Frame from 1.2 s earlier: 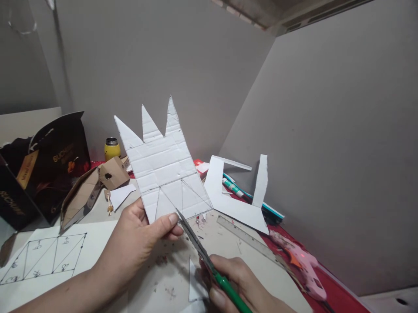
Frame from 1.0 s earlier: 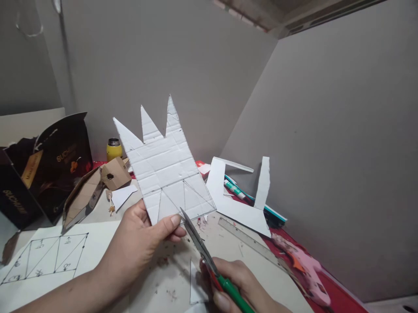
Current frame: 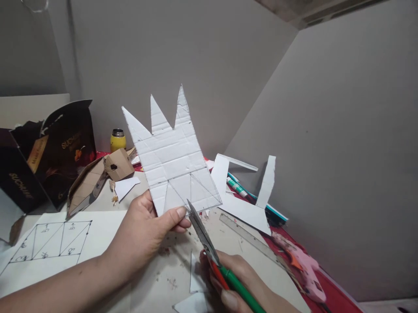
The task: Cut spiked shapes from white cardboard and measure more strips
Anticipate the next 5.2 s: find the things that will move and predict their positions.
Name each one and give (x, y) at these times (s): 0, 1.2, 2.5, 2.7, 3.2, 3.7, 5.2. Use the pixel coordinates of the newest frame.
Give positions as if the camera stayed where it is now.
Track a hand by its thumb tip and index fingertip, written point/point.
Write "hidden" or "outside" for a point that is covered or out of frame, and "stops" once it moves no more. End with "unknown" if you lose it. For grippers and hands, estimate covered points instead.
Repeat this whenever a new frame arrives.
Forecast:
spiked white cardboard piece: (173, 159) (174, 162) (172, 165) (173, 165) (173, 166) (171, 163) (185, 167)
left hand: (189, 206)/(183, 205) (189, 207)/(182, 207) (187, 211)/(183, 210) (188, 212)/(183, 213) (188, 210)/(181, 213) (190, 210)/(182, 215) (200, 210)/(195, 207)

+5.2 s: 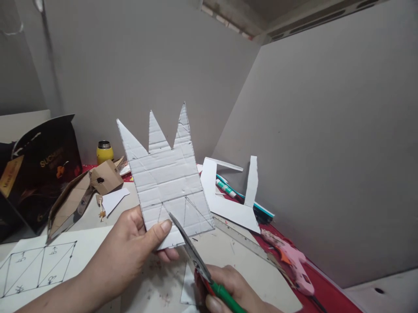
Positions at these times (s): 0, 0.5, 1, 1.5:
left hand: (181, 220)/(179, 217) (172, 210)/(174, 215) (175, 218)/(171, 239) (174, 221)/(168, 235)

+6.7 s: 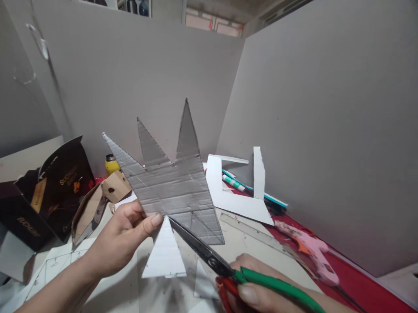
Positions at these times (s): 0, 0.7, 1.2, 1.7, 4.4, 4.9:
spiked white cardboard piece: (171, 189) (159, 180) (195, 220) (217, 196) (115, 171) (123, 184)
green and red handled scissors: hidden (243, 215) (235, 231) (250, 209) hidden (211, 265)
cardboard triangle with black printed side: (165, 254) (148, 294) (148, 294) (148, 299) hidden hidden
left hand: (162, 217)/(171, 213) (158, 204)/(158, 210) (194, 240)/(188, 257) (162, 274)/(157, 266) (142, 189)/(137, 196) (156, 203)/(157, 205)

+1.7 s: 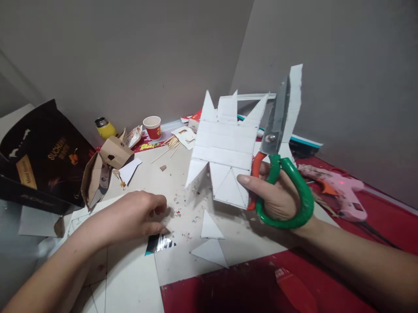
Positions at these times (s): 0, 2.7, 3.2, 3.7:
spiked white cardboard piece: (225, 145) (69, 135) (95, 151) (103, 158)
green and red handled scissors: (271, 155) hidden (216, 217) (217, 218)
left hand: (167, 227)/(163, 220) (115, 153)/(114, 163) (142, 167)/(145, 169) (143, 166)/(153, 169)

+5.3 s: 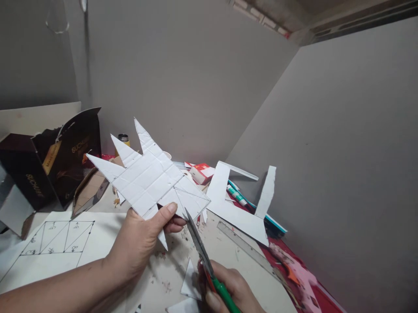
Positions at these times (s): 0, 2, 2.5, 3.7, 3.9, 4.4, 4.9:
spiked white cardboard piece: (148, 181) (147, 182) (150, 184) (152, 190) (151, 191) (151, 188) (156, 196)
green and red handled scissors: (209, 269) hidden (212, 276) (211, 274) (211, 277) (210, 269) (209, 272)
left hand: (178, 201)/(178, 207) (174, 202)/(164, 183) (175, 202)/(174, 199) (179, 209)/(176, 213) (180, 211)/(176, 215) (174, 210)/(162, 189) (179, 214)/(165, 196)

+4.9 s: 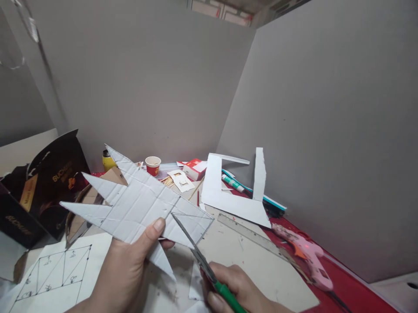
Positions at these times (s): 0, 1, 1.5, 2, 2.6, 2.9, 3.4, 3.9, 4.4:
spiked white cardboard piece: (140, 209) (145, 209) (143, 206) (146, 193) (199, 202) (199, 205) (144, 176) (120, 166) (127, 174)
green and red handled scissors: (209, 273) (210, 272) (209, 270) (254, 242) (250, 224) (248, 230) (223, 242) (208, 267) (210, 271)
left hand: (163, 223)/(153, 206) (167, 225)/(157, 204) (166, 223)/(160, 221) (160, 208)/(157, 206) (169, 226)/(183, 217) (216, 297)/(207, 260) (169, 221)/(164, 218) (158, 211)/(152, 199) (163, 216)/(159, 207)
right hand: (209, 296)/(203, 298) (208, 295)/(210, 298) (214, 297)/(216, 299) (232, 259)/(228, 260) (224, 245)/(225, 243) (222, 251)/(226, 248) (219, 264)/(217, 266) (207, 312)/(210, 294) outside/(211, 305)

